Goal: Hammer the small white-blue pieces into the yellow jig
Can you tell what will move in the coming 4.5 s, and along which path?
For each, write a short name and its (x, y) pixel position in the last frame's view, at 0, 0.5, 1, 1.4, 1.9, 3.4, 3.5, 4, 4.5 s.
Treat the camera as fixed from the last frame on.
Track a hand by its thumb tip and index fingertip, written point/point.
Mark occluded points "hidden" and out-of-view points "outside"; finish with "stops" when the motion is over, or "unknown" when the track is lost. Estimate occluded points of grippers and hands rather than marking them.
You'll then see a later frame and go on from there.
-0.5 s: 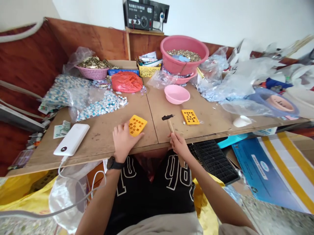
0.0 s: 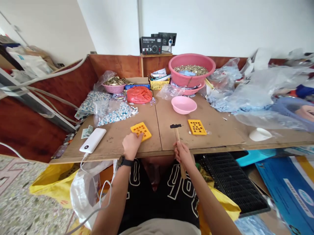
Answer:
small wooden-handled hammer: (178, 139) (177, 138) (177, 137) (177, 136) (178, 137) (167, 128) stops
yellow plastic jig: (141, 132) (152, 128) stops
left hand: (142, 134)/(138, 141) (138, 108)/(138, 110) (136, 107)/(134, 107) (148, 117)/(150, 117) (148, 123)/(150, 125) unknown
right hand: (176, 140)/(175, 146) (176, 139)/(173, 146) (176, 137)/(173, 146) (177, 137)/(173, 145) (177, 138)/(173, 145) (164, 127)/(165, 133) stops

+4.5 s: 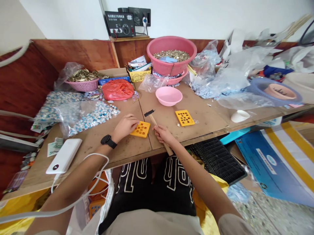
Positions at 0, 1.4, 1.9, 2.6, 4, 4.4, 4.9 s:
small wooden-handled hammer: (156, 125) (148, 124) (159, 126) (158, 124) (154, 127) (158, 126) (160, 126)
left hand: (139, 124)/(142, 125) (137, 132)/(135, 124) (125, 119)/(126, 117) (118, 111)/(119, 112) (124, 122)/(126, 121) (116, 108)/(115, 109) (125, 114)/(127, 114)
right hand: (153, 126)/(154, 130) (151, 130)/(152, 130) (155, 126)/(157, 130) (155, 126)/(156, 130) (154, 133)/(159, 136) (154, 129)/(156, 132) (157, 128)/(157, 131)

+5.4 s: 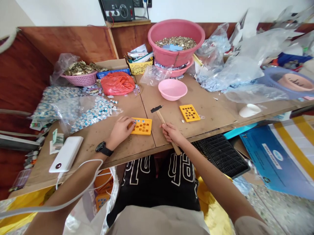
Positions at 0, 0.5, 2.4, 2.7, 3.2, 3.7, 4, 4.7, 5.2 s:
small wooden-handled hammer: (163, 122) (163, 123) (163, 122) (163, 121) (166, 121) (166, 127) (164, 129) (162, 125) (164, 125)
right hand: (161, 124)/(161, 128) (160, 125)/(161, 128) (160, 126)/(161, 129) (160, 125)/(161, 128) (162, 128)/(163, 124) (167, 134)/(165, 130) (167, 138)/(166, 134) (162, 132)/(162, 130) (163, 129)/(164, 130)

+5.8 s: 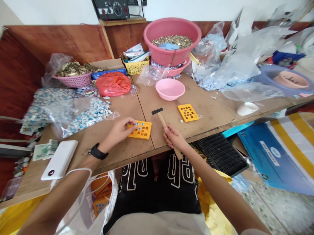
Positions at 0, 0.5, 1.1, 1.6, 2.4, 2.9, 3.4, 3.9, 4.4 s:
left hand: (136, 126)/(134, 126) (142, 129)/(144, 131) (143, 129)/(146, 130) (138, 126)/(141, 119) (109, 104)/(109, 103) (111, 103)/(111, 103) (143, 124)/(147, 122) (144, 129)/(150, 131) (136, 127)/(138, 121)
right hand: (164, 129)/(164, 130) (164, 129)/(164, 130) (163, 130)/(163, 130) (164, 137)/(163, 132) (158, 129)/(159, 131) (159, 128)/(159, 130) (160, 128)/(160, 129) (162, 129)/(160, 129) (167, 139)/(165, 134)

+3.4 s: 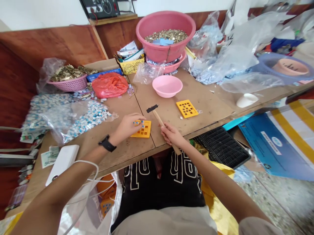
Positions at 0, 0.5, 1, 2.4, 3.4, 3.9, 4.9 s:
small wooden-handled hammer: (161, 123) (163, 123) (165, 126) (164, 123) (166, 125) (150, 127) (160, 125)
left hand: (141, 123)/(145, 122) (144, 128)/(149, 130) (135, 128)/(137, 121) (122, 107)/(123, 108) (132, 133)/(132, 134) (125, 133)/(124, 127) (107, 114)/(108, 116)
right hand: (159, 127)/(159, 128) (161, 127)/(160, 127) (167, 137)/(165, 132) (164, 127)/(163, 128) (164, 128)/(163, 129) (157, 138)/(154, 134) (159, 130)/(159, 131)

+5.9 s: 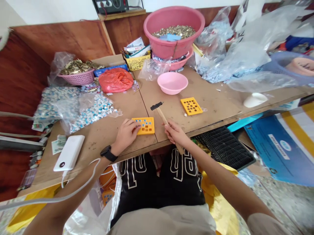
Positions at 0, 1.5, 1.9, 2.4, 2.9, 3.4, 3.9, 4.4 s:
small wooden-handled hammer: (165, 120) (164, 122) (165, 122) (166, 121) (160, 132) (169, 124) (172, 123) (173, 123)
small white-blue piece: hidden hidden (134, 115) (140, 118) (145, 121) (151, 123) stops
right hand: (163, 125)/(162, 126) (164, 128)/(165, 130) (164, 127)/(165, 129) (165, 127)/(165, 130) (168, 140)/(167, 139) (168, 131)/(165, 132) (172, 129)/(168, 133) (173, 128)/(170, 132)

